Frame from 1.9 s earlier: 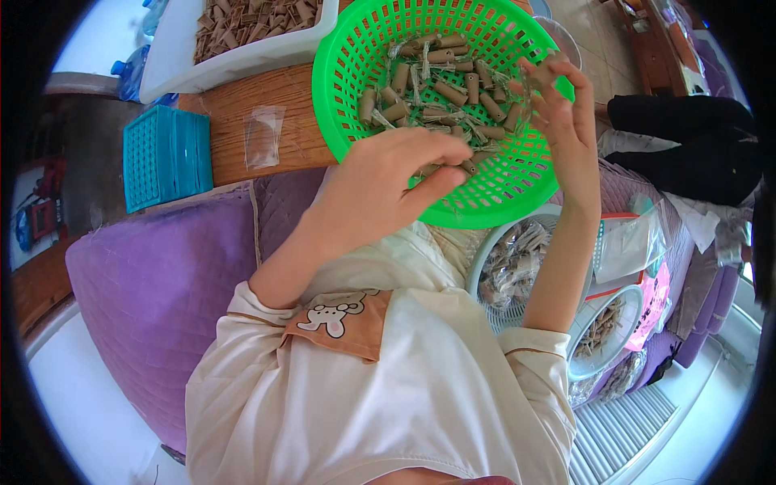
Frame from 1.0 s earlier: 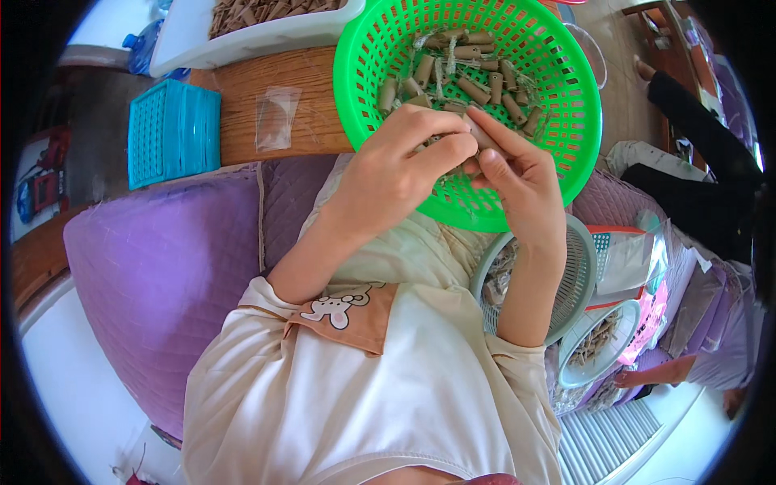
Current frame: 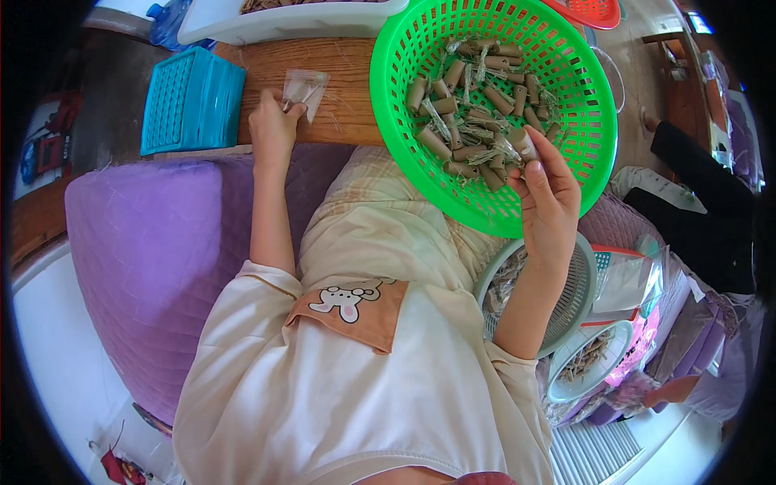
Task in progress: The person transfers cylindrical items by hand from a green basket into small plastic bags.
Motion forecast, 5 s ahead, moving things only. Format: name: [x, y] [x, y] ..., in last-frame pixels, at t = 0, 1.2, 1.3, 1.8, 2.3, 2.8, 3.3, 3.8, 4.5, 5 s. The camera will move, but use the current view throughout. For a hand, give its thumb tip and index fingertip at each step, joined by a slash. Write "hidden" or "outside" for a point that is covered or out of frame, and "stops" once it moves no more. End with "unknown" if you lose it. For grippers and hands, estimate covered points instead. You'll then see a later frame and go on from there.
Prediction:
brown cylinder with string: [523, 144] [526, 130] [516, 129] [518, 141] [562, 163] [530, 164] [506, 184] [497, 178] [489, 194] [489, 214]
small clear plastic bag: [303, 93] [472, 127] [462, 131] [463, 151] [488, 161] [487, 172] [501, 181] [502, 181] [504, 180] [498, 210]
left hand: [297, 106]/[282, 98] [429, 158]/[429, 129] [432, 162]/[432, 131] [438, 178]/[446, 137] [452, 196]/[466, 155] [468, 202]/[474, 157] [482, 209]/[485, 166] [486, 198]/[489, 164] [498, 165]/[504, 135] [490, 168]/[521, 168]
right hand: [533, 159]/[530, 133] [513, 142]/[538, 129] [509, 145]/[530, 128] [532, 156]/[540, 134] [573, 182]/[591, 171] [535, 180]/[556, 166] [518, 186]/[529, 167] [507, 180]/[525, 173] [514, 176]/[515, 146] [490, 196]/[498, 163]

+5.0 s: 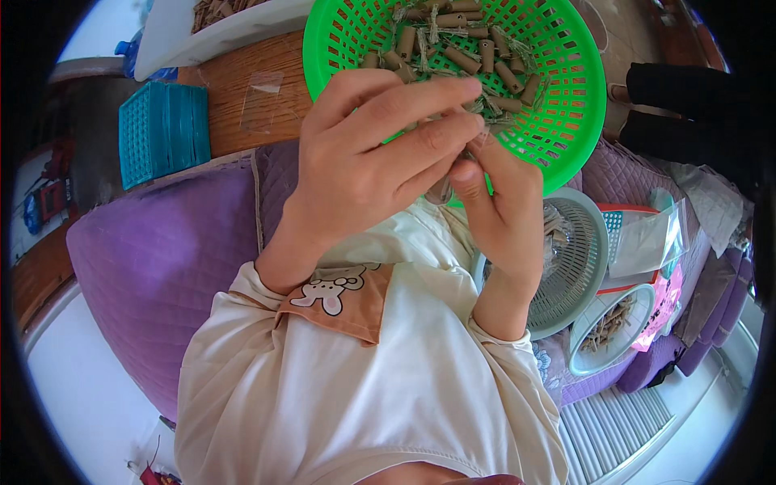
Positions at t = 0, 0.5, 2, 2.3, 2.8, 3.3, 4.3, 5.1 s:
brown cylinder with string: [441, 188] hidden [472, 191] [498, 201] [497, 247] hidden hidden hidden
small clear plastic bag: [444, 182] [438, 171] [476, 193] [502, 212] [500, 251] hidden hidden hidden
brown cylinder with string: hidden hidden hidden hidden hidden hidden [523, 85] [510, 97]
small clear plastic bag: [259, 102] [259, 102] [259, 102] [259, 102] [259, 102] [259, 102] [249, 78] [502, 188]
left hand: [434, 135]/[466, 126] [363, 94]/[367, 75] [465, 144]/[462, 140] [468, 150]/[470, 138] [464, 201]/[475, 204] [250, 87]/[234, 79] [252, 87]/[248, 87] [462, 174]/[477, 158]
right hand: [442, 167]/[446, 127] [451, 182]/[449, 137] [527, 178]/[493, 137] [560, 175]/[540, 164] [533, 230]/[532, 245] [573, 248]/[584, 228] [554, 57]/[559, 36] [515, 106]/[524, 87]

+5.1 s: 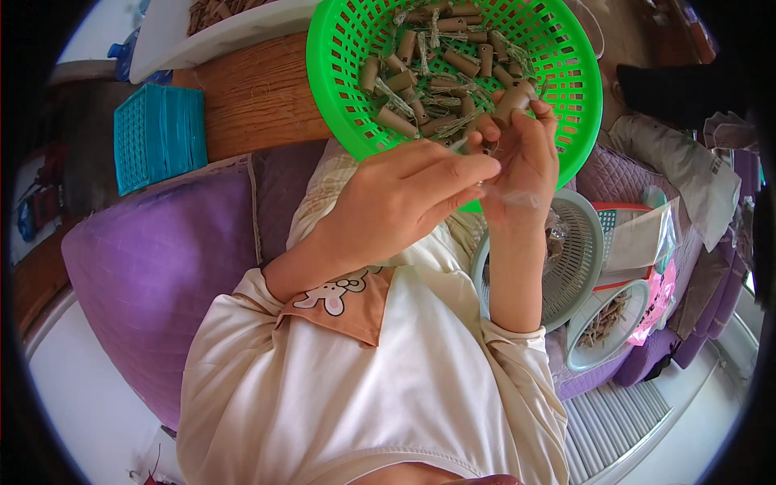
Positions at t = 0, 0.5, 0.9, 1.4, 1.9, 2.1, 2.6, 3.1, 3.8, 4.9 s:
brown cylinder with string: [513, 103] [476, 126] [469, 127] [539, 117] [531, 137] [505, 142] [482, 170] [476, 165] [468, 159] [471, 178]
small clear plastic bag: [509, 194] [452, 124] [450, 115] [467, 120] [464, 131] [467, 143] [471, 170] [492, 168] [583, 199] [571, 207]
left hand: [470, 180]/[486, 164] [444, 129]/[441, 115] [444, 124]/[443, 109] [455, 133]/[444, 98] [462, 167]/[453, 111] [465, 167]/[457, 115] [469, 194]/[479, 147] [480, 190]/[486, 147] [471, 163]/[471, 128] [488, 151]/[499, 136]
right hand: [520, 114]/[528, 95] [482, 147]/[470, 104] [453, 155]/[469, 100] [532, 141]/[549, 107] [532, 156]/[551, 129] [517, 155]/[525, 130] [504, 170]/[508, 156] [499, 162]/[511, 151] [503, 179]/[511, 154] [505, 190]/[518, 148]

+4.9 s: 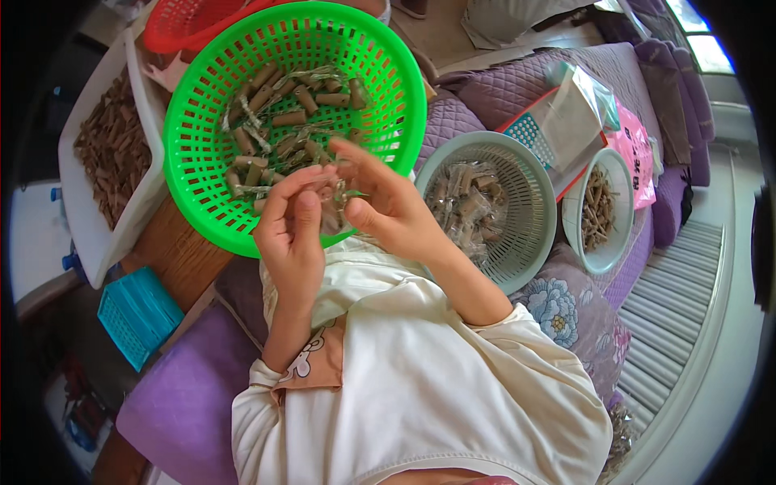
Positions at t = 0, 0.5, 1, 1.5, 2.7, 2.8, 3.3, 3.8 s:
brown cylinder with string: [330, 212] [329, 200] hidden hidden [357, 229] [373, 235] [409, 229] hidden
small clear plastic bag: [333, 204] [326, 192] [330, 227] [289, 221] [356, 223] [371, 225] [407, 228] hidden
left hand: [310, 191]/[315, 170] [302, 187]/[283, 161] [306, 191]/[303, 172] [216, 182]/[218, 173] [316, 197]/[308, 208] [327, 204]/[314, 213] [299, 270]/[269, 246] [33, 261]/[27, 248]
right hand: [341, 208]/[332, 167] [342, 174]/[310, 156] [324, 205]/[306, 172] [322, 233]/[300, 208] [386, 176]/[342, 170] [393, 166]/[372, 169] [402, 207]/[434, 202] [541, 170]/[546, 163]

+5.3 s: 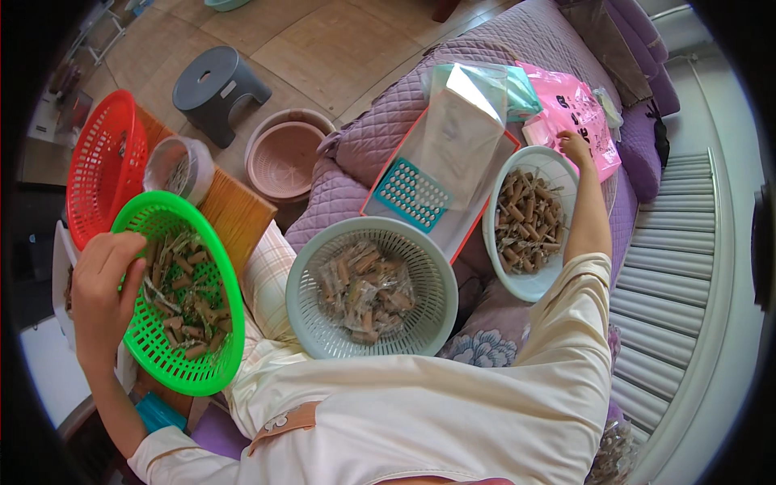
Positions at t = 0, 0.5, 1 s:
left hand: [125, 272]/[124, 255] [93, 329]/[90, 322] [104, 339]/[102, 334]
right hand: [553, 136]/[546, 130] [529, 138]/[518, 127] [552, 147]/[549, 147]

